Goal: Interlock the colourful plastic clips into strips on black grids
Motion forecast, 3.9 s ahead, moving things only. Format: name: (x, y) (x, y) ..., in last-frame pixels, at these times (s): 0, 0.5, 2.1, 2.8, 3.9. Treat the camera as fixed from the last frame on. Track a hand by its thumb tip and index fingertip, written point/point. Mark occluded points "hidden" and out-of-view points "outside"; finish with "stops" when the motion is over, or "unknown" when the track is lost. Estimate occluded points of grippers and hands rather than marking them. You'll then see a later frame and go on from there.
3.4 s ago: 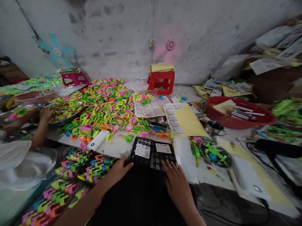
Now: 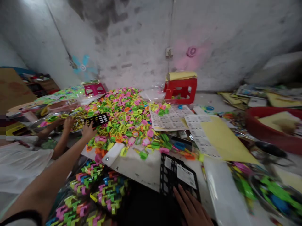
black plastic grid: (97, 120) (69, 145) stops
black plastic grid: hidden (181, 175) (164, 177) (164, 177) (167, 180)
black plastic grid: hidden (206, 188) (214, 144) stops
blue plastic clip: (179, 146) (179, 146) hidden (194, 152) outside
left hand: (100, 130)/(95, 123) (167, 188)/(168, 191) (155, 164)/(155, 165) (141, 153)/(141, 154) unknown

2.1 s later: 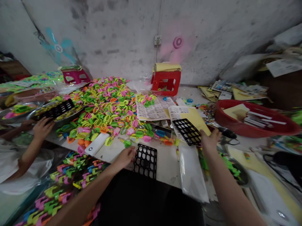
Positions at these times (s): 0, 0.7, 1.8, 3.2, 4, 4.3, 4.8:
black plastic grid: (145, 161) (144, 160) (148, 163) (148, 171) (150, 172) (150, 171) (144, 168)
blue plastic clip: hidden (171, 137) (155, 197) (148, 156) (147, 156) (147, 156) (140, 154)
green plastic clip: hidden (128, 136) hidden (140, 155) (140, 155) (141, 156) (134, 155)
orange plastic clip: (167, 143) (167, 143) (167, 143) (167, 143) (167, 143) (160, 144) (147, 148)
left hand: (137, 151)/(138, 151) (125, 142)/(126, 142) unknown
right hand: (200, 128)/(199, 124) (163, 147)/(164, 148) (150, 178)/(143, 174) (144, 160)/(143, 161) unknown

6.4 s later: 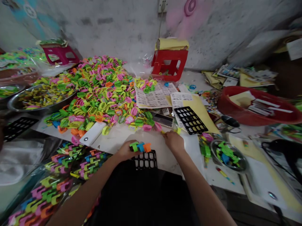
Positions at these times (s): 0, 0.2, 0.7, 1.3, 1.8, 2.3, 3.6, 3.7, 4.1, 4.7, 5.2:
blue plastic clip: (141, 147) (141, 148) (140, 147) (141, 149) (142, 148) (142, 148) (140, 148) (137, 147) (134, 145) stops
green plastic clip: (134, 146) (135, 148) (133, 147) (134, 149) (135, 148) (136, 149) (133, 149) (130, 148) stops
orange plastic clip: (147, 148) (147, 148) (147, 148) (148, 150) (148, 150) (148, 150) (146, 150) (143, 148) (140, 144) stops
pink plastic clip: (158, 127) (175, 133) (153, 149) (155, 150) (155, 151) (155, 151) (153, 151) (149, 148) (146, 145) stops
green plastic clip: hidden hidden hidden hidden hidden hidden hidden hidden (150, 126) (159, 146) (171, 151)
left hand: (142, 152)/(140, 148) (144, 154)/(140, 150) (143, 153)/(140, 150) (138, 154)/(137, 153) (139, 154)/(136, 153) (145, 157)/(141, 151) (144, 155)/(139, 151) (142, 154)/(138, 149) (122, 143)/(127, 133) (131, 130)/(133, 125) (149, 151)/(154, 141)
right hand: (167, 135)/(167, 137) (162, 142)/(165, 144) (149, 153)/(147, 155) (147, 155)/(147, 152) (147, 154)/(147, 152) (147, 156)/(147, 152) (149, 153)/(145, 152) (149, 146)/(145, 140) (147, 136)/(147, 131) (170, 146)/(165, 139) (155, 147)/(155, 148)

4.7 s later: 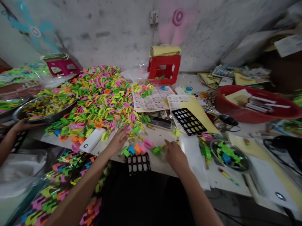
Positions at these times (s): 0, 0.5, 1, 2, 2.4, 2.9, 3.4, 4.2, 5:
black plastic grid: (138, 163) (138, 163) (140, 166) (138, 165) (138, 165) (138, 165) (138, 165) (136, 163) (138, 156)
blue plastic clip: (132, 149) (132, 149) (132, 149) (132, 149) (132, 149) (132, 149) (132, 149) (130, 150) (133, 141)
green plastic clip: (125, 152) (125, 152) (125, 152) (125, 152) (125, 152) (125, 152) (125, 152) (124, 152) (128, 143)
orange plastic clip: (137, 149) (138, 150) (140, 150) (138, 150) (138, 150) (138, 150) (138, 150) (136, 150) (139, 142)
pink plastic clip: (143, 149) (143, 149) (144, 149) (143, 150) (143, 150) (143, 150) (143, 150) (141, 151) (144, 142)
green plastic clip: (157, 150) (168, 154) (156, 151) (149, 149) (149, 149) (149, 149) (149, 149) (147, 151) (148, 143)
pink plastic clip: (148, 144) (148, 144) (148, 144) (148, 144) (155, 157) (156, 193) (153, 186) (146, 189) (137, 180)
pink plastic clip: (128, 129) (128, 129) (128, 129) (128, 129) (130, 130) (103, 126) (99, 145) (111, 158) (125, 148)
left hand: (128, 135)/(130, 130) (146, 155)/(151, 145) (146, 155)/(147, 147) (122, 131)/(127, 126) (128, 133)/(127, 131) (97, 121)/(106, 127) (102, 157)/(103, 151) (124, 160)/(125, 159) (128, 154)/(127, 154)
right hand: (169, 149)/(163, 143) (153, 151)/(153, 152) (146, 155)/(145, 155) (155, 147)/(153, 141) (163, 150)/(160, 149) (144, 188)/(144, 187) (142, 186)/(141, 182) (137, 175)/(135, 170) (136, 167)/(132, 162)

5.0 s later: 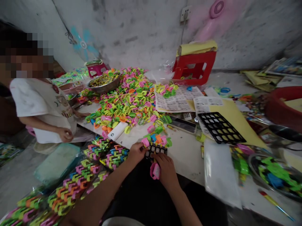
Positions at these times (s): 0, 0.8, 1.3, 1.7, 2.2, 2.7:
black plastic grid: (156, 153) (158, 159) (157, 159) (158, 157) (164, 152) (160, 157)
blue plastic clip: (153, 137) (159, 142) (157, 141) (158, 140) (157, 142) (155, 143)
green plastic clip: (148, 138) (153, 143) (152, 141) (152, 140) hidden hidden
orange plastic clip: (159, 139) (165, 143) (162, 140) (163, 139) (162, 141) (161, 143)
pink plastic clip: (164, 140) (170, 144) (168, 140) (167, 139) (166, 140) (166, 143)
green plastic clip: (168, 142) (176, 145) (173, 140) (173, 140) (172, 140) (171, 145)
pink plastic clip: (155, 171) (166, 162) (163, 157) (162, 150) (158, 150) (153, 150)
pink plastic clip: (145, 143) (152, 150) (152, 150) (153, 149) (153, 151) (149, 151)
left hand: (147, 148)/(146, 149) (150, 155)/(153, 155) (152, 156)/(151, 156) (149, 146)/(148, 136) (159, 152)/(159, 137) (158, 152)/(158, 137)
right hand: (154, 161)/(151, 156) (156, 157)/(156, 156) (155, 156)/(154, 156) (154, 154)/(153, 150) (153, 152)/(151, 153) (162, 166)/(158, 165)

